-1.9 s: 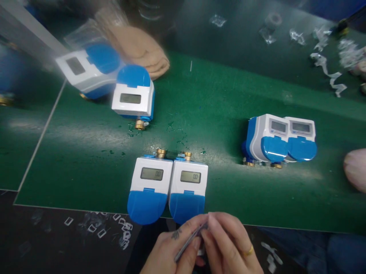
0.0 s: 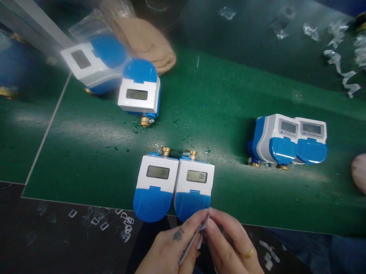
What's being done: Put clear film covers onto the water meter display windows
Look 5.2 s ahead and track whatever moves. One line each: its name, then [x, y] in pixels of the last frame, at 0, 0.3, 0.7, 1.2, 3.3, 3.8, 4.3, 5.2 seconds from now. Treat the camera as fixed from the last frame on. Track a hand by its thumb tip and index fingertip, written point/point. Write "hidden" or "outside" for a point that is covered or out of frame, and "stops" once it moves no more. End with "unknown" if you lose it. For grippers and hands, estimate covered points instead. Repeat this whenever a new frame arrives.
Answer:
stack of clear film covers: [192, 242] [192, 242] [191, 235] [188, 234] [172, 236] [177, 221] [180, 210] [179, 209]
left hand: [198, 239]/[210, 208] [199, 238]/[211, 210] [197, 232]/[207, 206] [192, 230]/[206, 204] [158, 232]/[167, 223] unknown
right hand: [213, 235]/[208, 224] [214, 238]/[205, 224] [211, 231]/[206, 217] [209, 228]/[199, 215] unknown

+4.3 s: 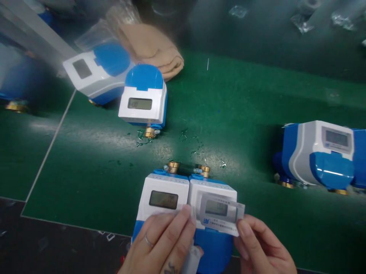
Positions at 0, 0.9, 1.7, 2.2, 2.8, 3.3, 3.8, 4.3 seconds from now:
clear film cover with printed border: [220, 212] [211, 210] [210, 210] [210, 209] [211, 208] [210, 208] [214, 207] [218, 206]
left hand: [188, 245]/[194, 224] [184, 240]/[197, 220] [188, 241]/[195, 226] [195, 242]/[199, 231] [189, 241]/[197, 227] [190, 243]/[198, 228] [188, 238]/[200, 222] [187, 241]/[200, 222]
right hand: [238, 225]/[236, 221] [235, 224]/[235, 219] [235, 224]/[235, 221] [235, 221]/[235, 219] [234, 223]/[235, 220] [235, 220]/[235, 221] [233, 221]/[233, 226] [229, 217]/[232, 228]

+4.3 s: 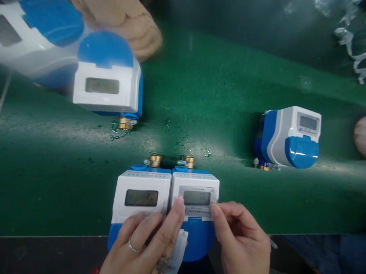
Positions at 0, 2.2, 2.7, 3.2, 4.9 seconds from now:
stack of clear film covers: [178, 251] [114, 229] [100, 225] [84, 221] hidden
clear film cover with printed border: [197, 200] [312, 123] stops
blue and white water meter: [140, 212] [168, 207] [157, 211] [143, 215] [163, 204]
blue and white water meter: [108, 77] [100, 75] [150, 111] [211, 209] [214, 200]
left hand: [167, 237]/[182, 215] [145, 237]/[137, 214] unknown
right hand: [211, 206]/[214, 216] [99, 77]/[77, 65] [118, 101]/[120, 96] [225, 180]/[206, 178] [241, 209]/[238, 196]

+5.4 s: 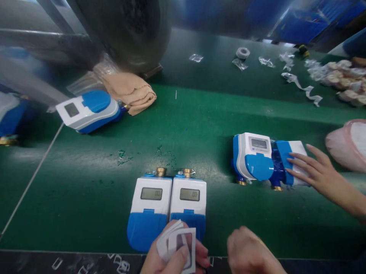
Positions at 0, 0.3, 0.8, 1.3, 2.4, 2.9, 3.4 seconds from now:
stack of clear film covers: hidden [180, 246] [175, 247] [174, 248] [176, 255] [174, 261] [171, 258]

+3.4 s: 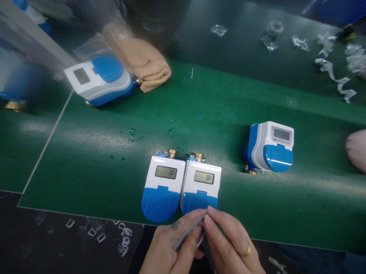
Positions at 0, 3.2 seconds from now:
stack of clear film covers: [189, 232] [174, 247]
left hand: [201, 226]/[212, 212] [181, 222]/[186, 222]
right hand: [213, 234]/[208, 220] [244, 218]/[237, 220]

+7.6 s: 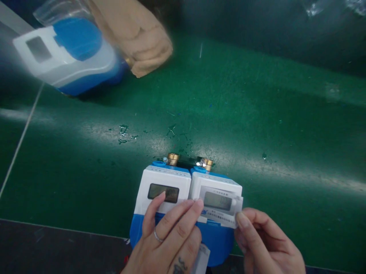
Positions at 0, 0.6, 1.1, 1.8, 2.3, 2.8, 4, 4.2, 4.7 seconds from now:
stack of clear film covers: [201, 260] [201, 259] [204, 254] outside [119, 220] [189, 231] outside outside outside
clear film cover with printed border: [220, 205] [219, 204] [217, 205] [212, 201] [351, 205] outside stops
blue and white water meter: [161, 208] [161, 208] [161, 208] [161, 208] [163, 217] [235, 244] [227, 233] stops
blue and white water meter: [215, 215] [215, 215] [215, 215] [215, 215] [333, 217] outside stops
left hand: [193, 234]/[201, 235] [198, 238]/[201, 235] [200, 237]/[210, 216] [167, 267]/[192, 249] [153, 224]/[138, 207] [230, 248]/[202, 228] outside/[225, 261] outside/[219, 240] outside/[241, 254]
right hand: [238, 215]/[237, 220] [237, 214]/[236, 222] [235, 213]/[235, 223] [239, 198]/[234, 177] [334, 201]/[327, 208] [306, 247]/[322, 206] [238, 268]/[225, 238] outside/[221, 263] outside

